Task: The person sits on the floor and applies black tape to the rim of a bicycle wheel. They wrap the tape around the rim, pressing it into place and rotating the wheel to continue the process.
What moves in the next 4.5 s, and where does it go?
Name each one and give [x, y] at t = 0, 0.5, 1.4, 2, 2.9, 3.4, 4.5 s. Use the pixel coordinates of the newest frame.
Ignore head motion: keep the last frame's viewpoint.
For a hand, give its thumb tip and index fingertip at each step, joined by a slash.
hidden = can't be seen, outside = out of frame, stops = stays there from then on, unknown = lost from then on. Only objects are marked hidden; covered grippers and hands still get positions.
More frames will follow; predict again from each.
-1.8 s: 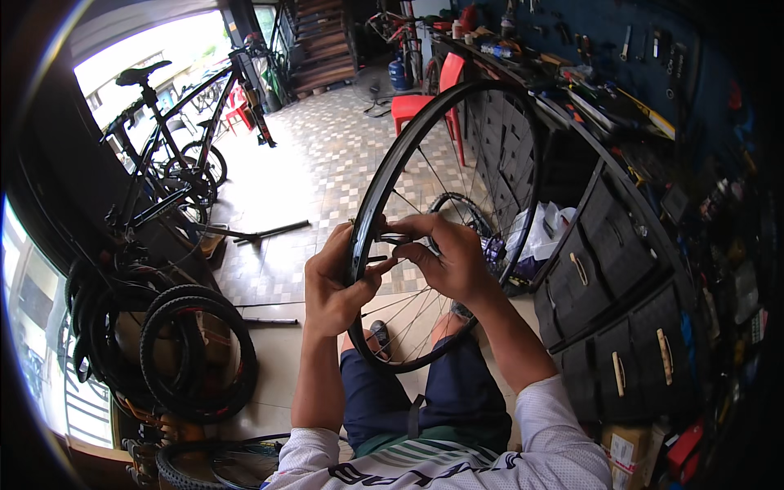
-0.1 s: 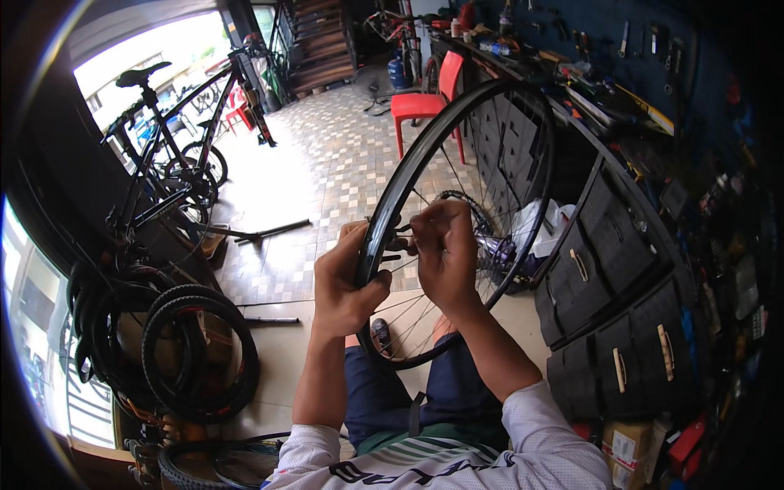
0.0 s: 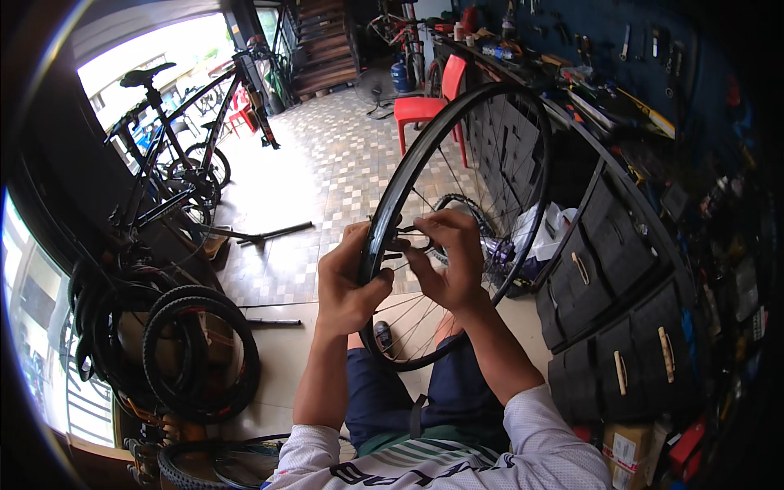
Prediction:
black spoked bicycle wheel without tire: [461, 224] [464, 223] [454, 220] [434, 233] [452, 226] [456, 224] [471, 226]
small metal spoke wrench: [413, 238] [410, 238] [409, 238] [428, 227] [413, 246] [408, 237] [429, 236]
left hand: [386, 277]/[393, 225] [389, 277]/[397, 225] [392, 278]/[401, 229] [400, 273]/[403, 217] [388, 283]/[397, 229] [388, 274]/[393, 227] [407, 277]/[416, 225]
right hand: [407, 245]/[418, 221] [412, 246]/[414, 224] [415, 245]/[418, 231] [429, 237]/[436, 212] [424, 243]/[417, 227] [410, 252]/[419, 215] [431, 245]/[431, 225]

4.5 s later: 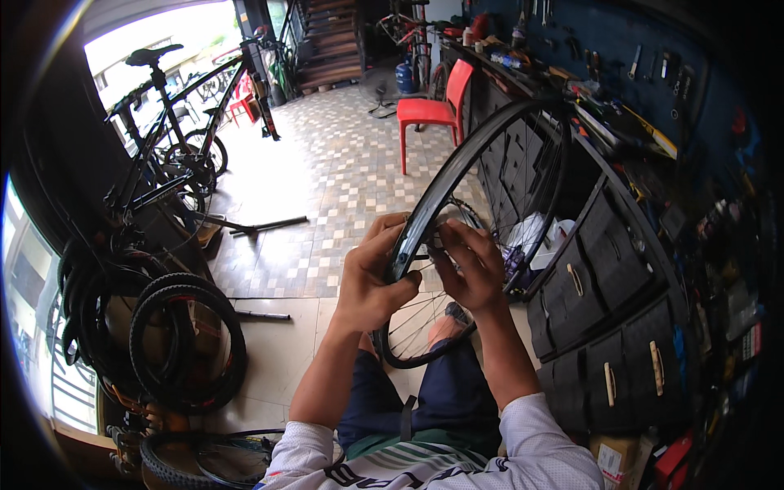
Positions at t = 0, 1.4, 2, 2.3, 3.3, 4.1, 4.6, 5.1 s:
right hand: [437, 247]/[440, 227] [422, 245]/[437, 217] [421, 252]/[439, 221] [430, 243]/[448, 214] [430, 238]/[443, 214] [451, 215]/[455, 210] [440, 236]/[454, 210] [431, 245]/[446, 214]

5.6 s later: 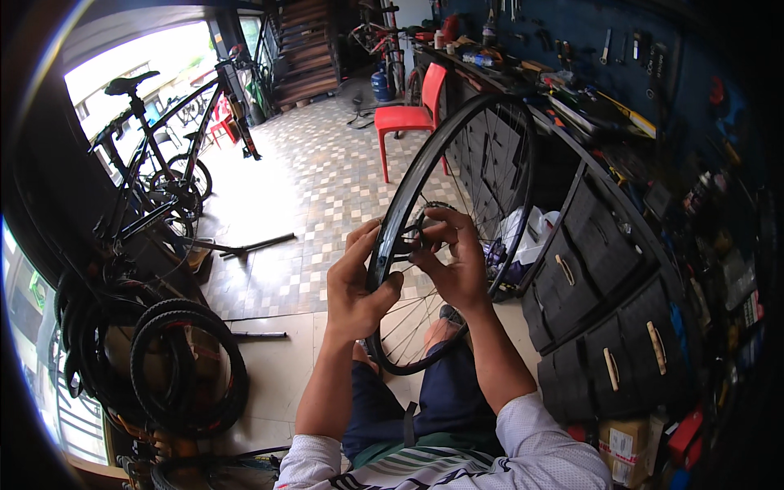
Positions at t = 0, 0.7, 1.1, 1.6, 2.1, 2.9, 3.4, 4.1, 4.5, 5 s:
black spoked bicycle wheel without tire: [453, 232] [453, 231] [451, 232] [442, 222] [439, 225] [452, 230] [443, 232] [450, 233] [454, 236] [459, 240]
small metal spoke wrench: [414, 236] [404, 232] [441, 176] [409, 212] [391, 258] [408, 244] [410, 242] [418, 247] [439, 250] [440, 254]
left hand: [396, 286]/[391, 229] [390, 288]/[386, 227] [380, 300]/[391, 250] [378, 317]/[376, 276] [373, 289]/[376, 243] [392, 277]/[389, 234] [391, 276]/[385, 232] [397, 283]/[395, 234] [415, 286]/[410, 240] [420, 296]/[428, 237]
right hand: [410, 246]/[423, 216] [407, 247]/[405, 220] [448, 192]/[444, 174] [409, 228]/[409, 199] [389, 270]/[389, 242] [415, 232]/[414, 222] [408, 245]/[424, 231] [419, 259]/[413, 241] [446, 243]/[431, 247] [440, 231]/[438, 261]

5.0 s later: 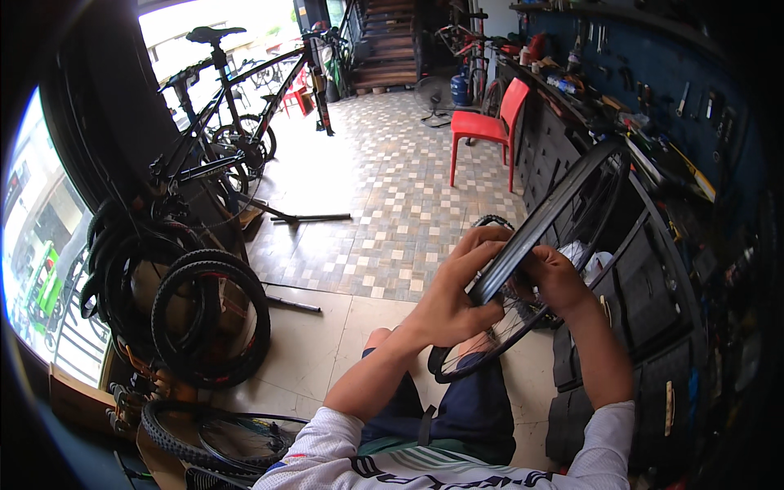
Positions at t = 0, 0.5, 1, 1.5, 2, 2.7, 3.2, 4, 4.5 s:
small metal spoke wrench: [515, 267] [515, 270] [515, 264] [516, 258] [521, 265] [529, 277] [511, 267] [480, 251] [479, 253]
left hand: [491, 302]/[512, 248] [487, 296]/[505, 248] [491, 295]/[508, 244] [494, 288]/[500, 239] [489, 293]/[503, 245] [495, 302]/[513, 251] [487, 310]/[509, 259] [466, 285]/[471, 229] [462, 285]/[477, 231]
right hand: [519, 245]/[509, 273] [501, 274]/[522, 252] [531, 252]/[508, 273] [496, 276]/[528, 245] [501, 270]/[532, 251] [514, 275]/[528, 255] [522, 251]/[503, 288] [479, 266]/[499, 256] [489, 260]/[483, 265]

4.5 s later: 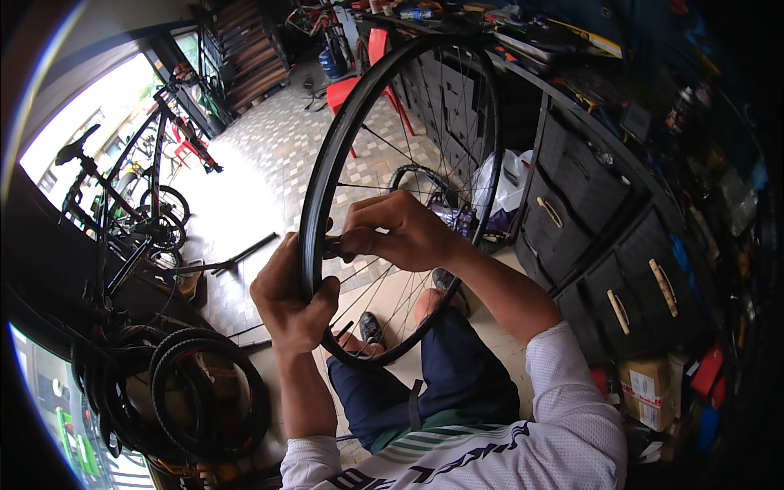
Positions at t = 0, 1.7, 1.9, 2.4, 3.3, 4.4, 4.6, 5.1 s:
black spoked bicycle wheel without tire: [402, 201] [389, 209] [395, 208] [406, 214] [416, 186] [433, 202] [449, 193] [435, 208]
small metal spoke wrench: [333, 245] [346, 224] [353, 225] [378, 226] hidden hidden hidden hidden
left hand: [329, 286]/[317, 225] [339, 269]/[326, 217] [343, 275]/[329, 214] [361, 291]/[360, 223] [416, 240]/[417, 210] [445, 256]/[443, 235] [463, 277]/[468, 246] [453, 258]/[446, 243]
right hand: [342, 248]/[349, 252] [359, 221]/[347, 219] [364, 221]/[352, 212] [376, 212]/[378, 206] [434, 231]/[438, 201] [478, 235]/[452, 225] [499, 219]/[467, 215] [476, 226]/[453, 217]

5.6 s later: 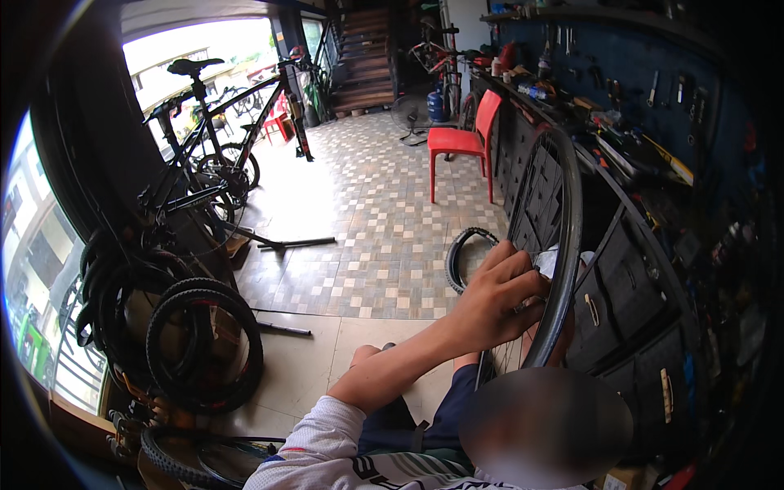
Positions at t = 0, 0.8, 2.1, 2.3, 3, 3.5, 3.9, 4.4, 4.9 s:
black spoked bicycle wheel without tire: [537, 263] [518, 267] [510, 252] [513, 250] [512, 249] [510, 250] stops
small metal spoke wrench: hidden hidden [441, 255] [434, 253] [443, 255] [446, 257] [451, 259] [452, 261] [521, 219]
left hand: [539, 308]/[547, 292] [503, 304]/[512, 285] [424, 285]/[433, 232] [422, 282]/[428, 234] [426, 285]/[433, 234] [430, 288]/[435, 236] [433, 289]/[438, 235] [433, 294]/[437, 240] [424, 299]/[439, 247]
right hand: [550, 296]/[531, 288] [521, 289]/[501, 282] [450, 255]/[459, 241] [440, 259]/[451, 254] [444, 259]/[460, 243] [449, 257]/[459, 247] [458, 254]/[469, 245] [453, 264]/[472, 243] [514, 234]/[521, 220]

